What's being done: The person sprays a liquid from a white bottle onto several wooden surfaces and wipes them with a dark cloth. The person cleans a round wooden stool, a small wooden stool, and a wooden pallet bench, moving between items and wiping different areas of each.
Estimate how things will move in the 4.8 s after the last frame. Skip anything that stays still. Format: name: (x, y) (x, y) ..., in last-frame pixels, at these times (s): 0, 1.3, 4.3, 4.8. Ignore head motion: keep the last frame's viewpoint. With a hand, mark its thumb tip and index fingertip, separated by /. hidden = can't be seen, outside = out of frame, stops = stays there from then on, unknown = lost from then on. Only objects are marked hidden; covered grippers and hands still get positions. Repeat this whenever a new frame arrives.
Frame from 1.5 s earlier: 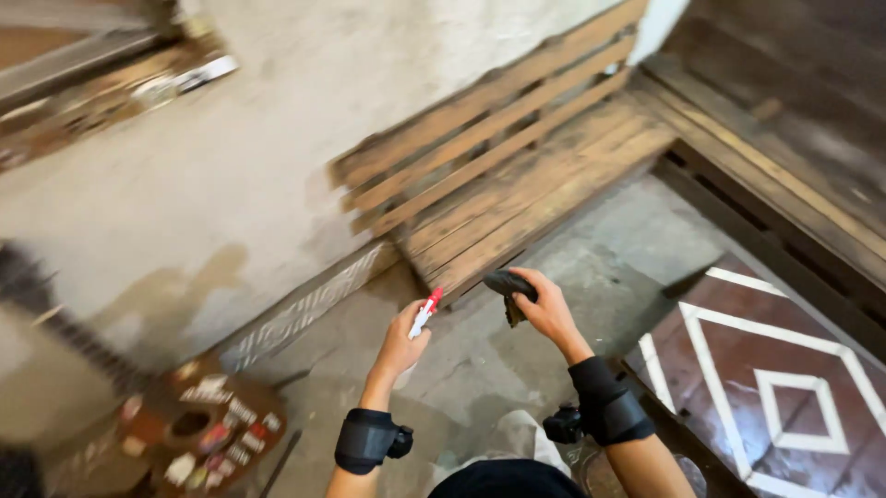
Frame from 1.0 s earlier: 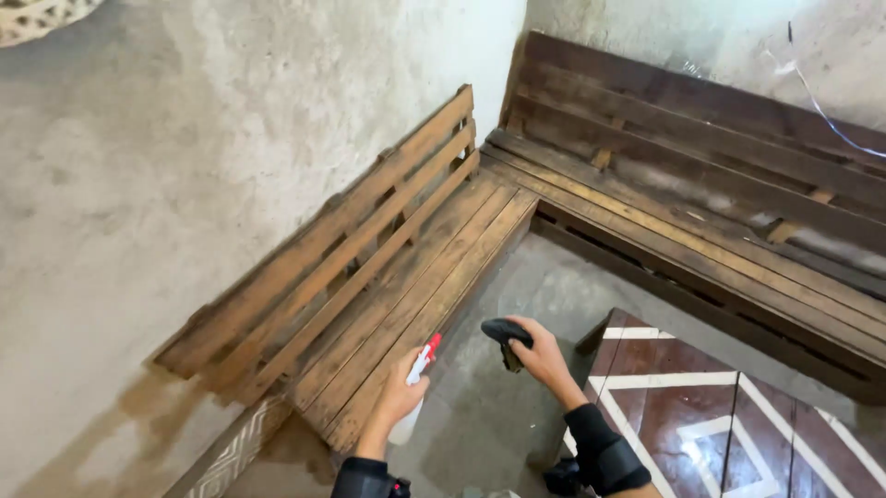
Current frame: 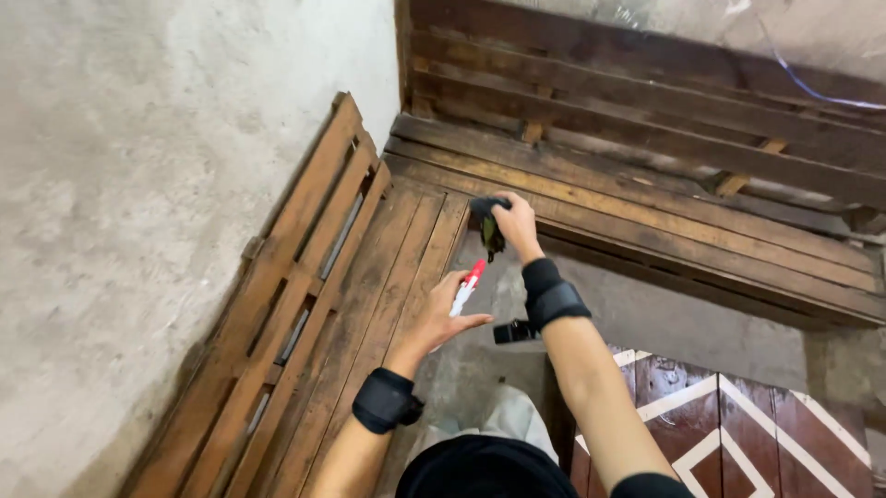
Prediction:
white spray bottle with red nozzle: (461, 297) (360, 158) (344, 174) (337, 196)
dark cloth: (487, 221) (336, 107) hidden (310, 217)
left hand: (492, 318)/(472, 272) (367, 138)/(350, 145) (341, 167)/(326, 165) (332, 189)/(321, 187)
right hand: (496, 208)/(498, 194) (331, 110)/(328, 96) unknown

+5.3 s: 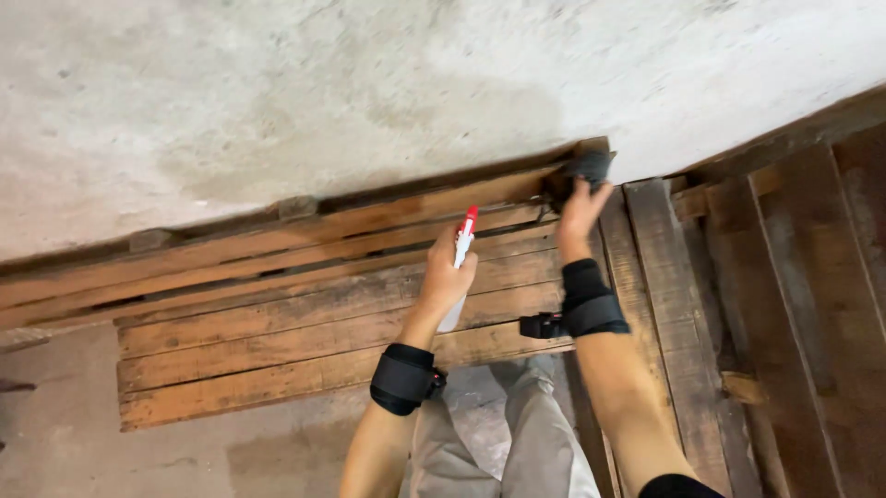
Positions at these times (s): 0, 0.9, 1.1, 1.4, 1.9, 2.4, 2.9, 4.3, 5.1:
white spray bottle with red nozzle: (461, 260) (541, 237) (538, 235) (517, 247) (509, 263) (413, 280) (310, 304) (164, 340) (305, 305)
dark cloth: (583, 173) (617, 160) (603, 144) (594, 140) (510, 204) (519, 184) (474, 192) (297, 212) (499, 205)
left hand: (465, 250)/(463, 232) (552, 230)/(549, 201) (551, 227)/(549, 201) (529, 239)/(524, 215) (515, 253)/(509, 232) (420, 269)/(417, 251) (316, 289)/(311, 281) (173, 332)/(174, 313) (312, 299)/(311, 284)
right hand: (579, 178)/(594, 172) (606, 166)/(621, 160) (602, 153)/(623, 137) (583, 158)/(595, 139) (514, 218)/(521, 194) (502, 187)/(528, 178) (455, 206)/(473, 187) (308, 230)/(307, 199) (479, 210)/(502, 200)

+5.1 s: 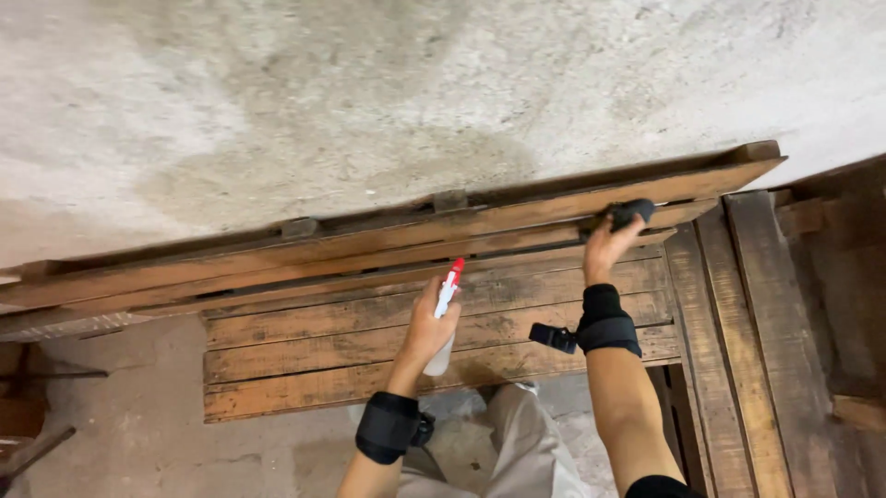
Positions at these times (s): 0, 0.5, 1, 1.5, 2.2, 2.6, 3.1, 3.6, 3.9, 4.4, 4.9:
white spray bottle with red nozzle: (444, 307) (420, 314) (329, 354) (249, 339) (255, 335) (197, 352) (84, 360) (51, 358) outside outside outside
dark cloth: (627, 214) (498, 226) (334, 247) (342, 233) (420, 228) (308, 248) (201, 262) (181, 268) (37, 287) (148, 289) (59, 269)
left hand: (453, 302)/(450, 286) (429, 300)/(426, 285) (336, 336)/(330, 324) (255, 326)/(253, 312) (262, 322)/(260, 315) (205, 337)/(206, 328) (92, 344)/(94, 330) (53, 343)/(54, 328) outside outside/(0, 348) outside
right hand: (604, 219)/(630, 210) (487, 236)/(495, 219) (354, 261)/(353, 251) (343, 245)/(365, 229) (407, 244)/(442, 241) (304, 263)/(322, 244) (215, 270)/(239, 254) (169, 282)/(203, 269) (48, 305)/(62, 293) (161, 296)/(152, 279) (82, 289)/(64, 269)

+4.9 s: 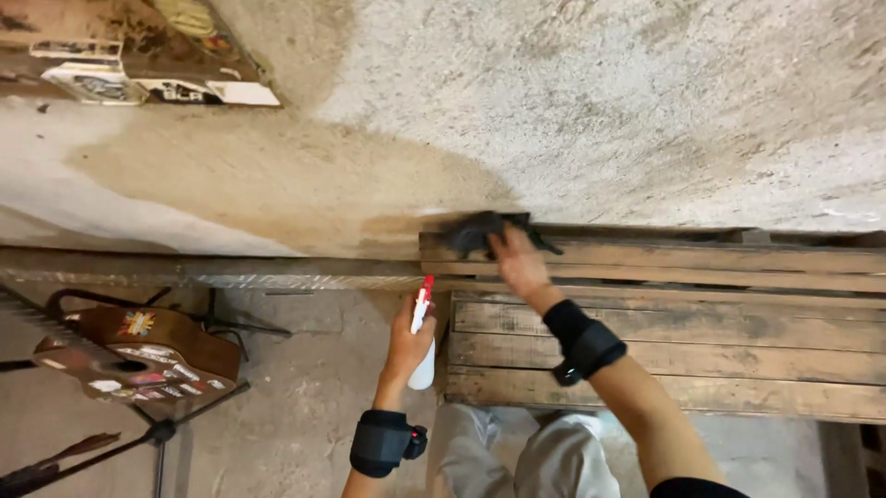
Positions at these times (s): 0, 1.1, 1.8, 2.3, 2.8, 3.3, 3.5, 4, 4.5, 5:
white spray bottle with red nozzle: (421, 329) (430, 332) (437, 346) (555, 341) (737, 322) (667, 354) (649, 357) (633, 342) (784, 322) (855, 341)
dark cloth: (480, 232) (441, 242) (484, 237) (584, 241) (815, 242) (740, 237) (775, 239) (657, 238) (845, 248) (832, 247)
left hand: (428, 317)/(427, 301) (438, 320)/(436, 300) (444, 331)/(442, 311) (567, 328)/(564, 306) (752, 299)/(748, 291) (681, 330)/(674, 318) (661, 337)/(657, 325) (649, 324)/(640, 306) (801, 309)/(794, 296) (867, 322)/(861, 304)
right hand: (499, 255)/(487, 233) (472, 272)/(452, 267) (515, 262)/(501, 248) (602, 274)/(588, 256) (815, 279)/(806, 257) (737, 270)/(729, 253) (751, 270)/(748, 247) (667, 268)/(655, 250) (853, 259)/(859, 248) (846, 262)/(844, 241)

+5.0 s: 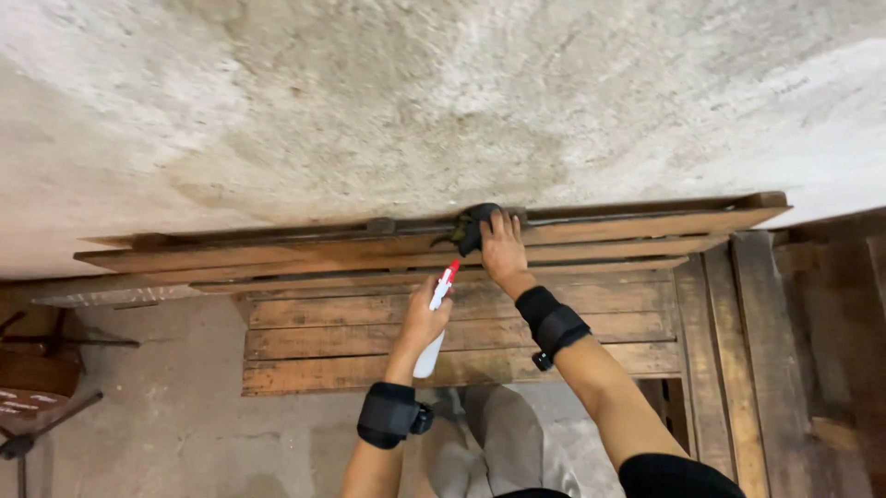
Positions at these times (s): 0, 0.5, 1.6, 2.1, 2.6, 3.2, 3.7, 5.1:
white spray bottle with red nozzle: (435, 315) (443, 310) (578, 308) (654, 297) (641, 316) (634, 331) (560, 354) (690, 484)
dark cloth: (475, 227) (536, 213) (674, 204) (740, 199) (784, 202) (683, 274) (681, 290) outside
left hand: (447, 297)/(447, 281) (455, 293)/(457, 281) (591, 289)/(586, 272) (670, 280)/(668, 261) (662, 291)/(652, 275) (657, 299)/(655, 281) (581, 327)/(583, 310) (722, 475)/(735, 463)
right hand: (487, 240)/(486, 221) (533, 226)/(544, 211) (681, 228)/(673, 209) (719, 224)/(716, 213) (771, 226)/(771, 197) (688, 272)/(672, 251) (681, 296)/(679, 269) outside

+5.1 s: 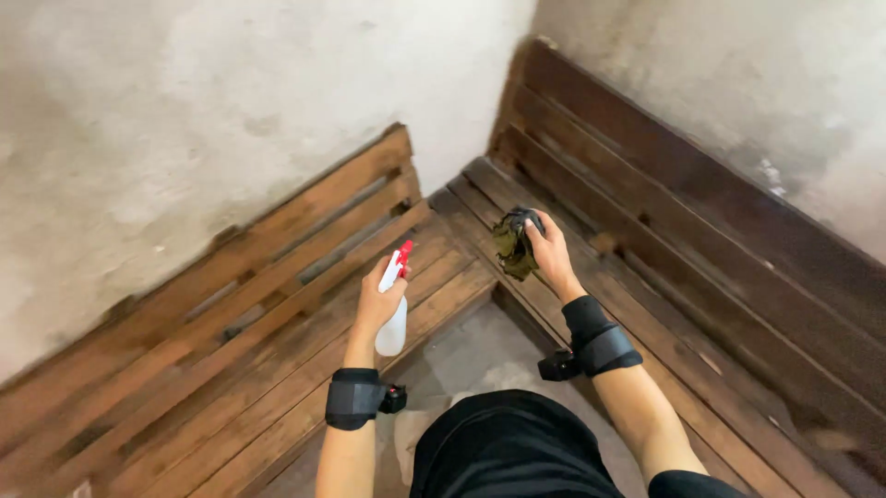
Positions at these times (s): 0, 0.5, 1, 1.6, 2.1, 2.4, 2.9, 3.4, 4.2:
white spray bottle with red nozzle: (392, 300) (571, 291) (727, 304) outside outside outside outside outside outside
dark cloth: (516, 241) (693, 306) (839, 386) outside outside outside outside outside outside
left hand: (401, 278)/(404, 266) (594, 277)/(605, 269) (757, 310)/(768, 307) outside outside outside outside outside outside
right hand: (528, 220)/(526, 212) (705, 299)/(717, 289) (857, 385)/(881, 385) outside outside outside outside outside outside

